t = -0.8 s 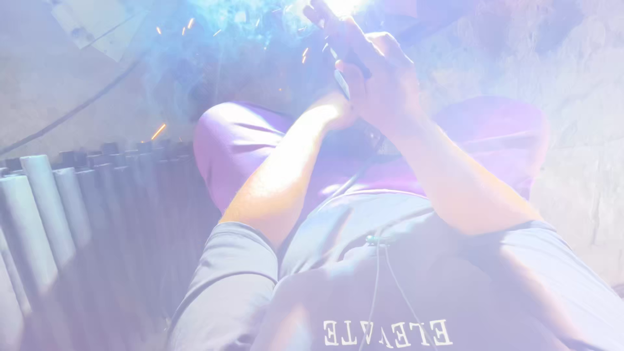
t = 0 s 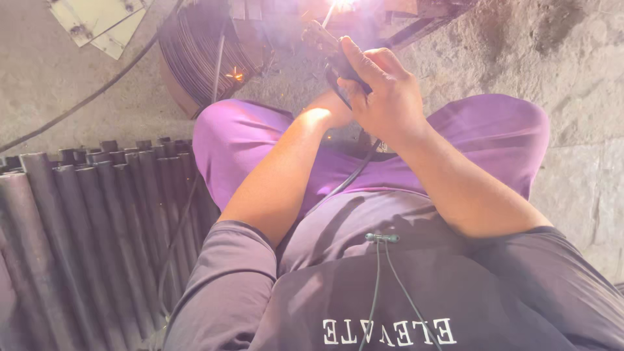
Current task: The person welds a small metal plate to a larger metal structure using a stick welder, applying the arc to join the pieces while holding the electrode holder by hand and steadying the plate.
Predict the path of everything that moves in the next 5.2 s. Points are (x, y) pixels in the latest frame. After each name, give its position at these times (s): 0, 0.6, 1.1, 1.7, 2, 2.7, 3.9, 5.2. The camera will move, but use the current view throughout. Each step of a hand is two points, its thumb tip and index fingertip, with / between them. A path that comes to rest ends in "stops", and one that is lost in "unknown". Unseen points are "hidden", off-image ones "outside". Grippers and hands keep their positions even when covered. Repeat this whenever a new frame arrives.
black welding electrode holder: (339, 60) (340, 63) (337, 62) (342, 57) (343, 57) (348, 57) (458, 45) (453, 35)
left hand: (374, 103)/(377, 93) (374, 99)/(378, 84) (374, 107)/(380, 96) (375, 103)/(383, 90) (376, 103)/(383, 95) (376, 100)/(384, 101) (342, 120)/(329, 117) (326, 124)/(318, 120)
right hand: (345, 82)/(346, 40) (343, 83)/(345, 42) (343, 85)/(342, 41) (343, 80)/(347, 35) (347, 80)/(350, 34) (347, 77)/(352, 30) (435, 48)/(474, 8) (430, 46)/(441, 34)

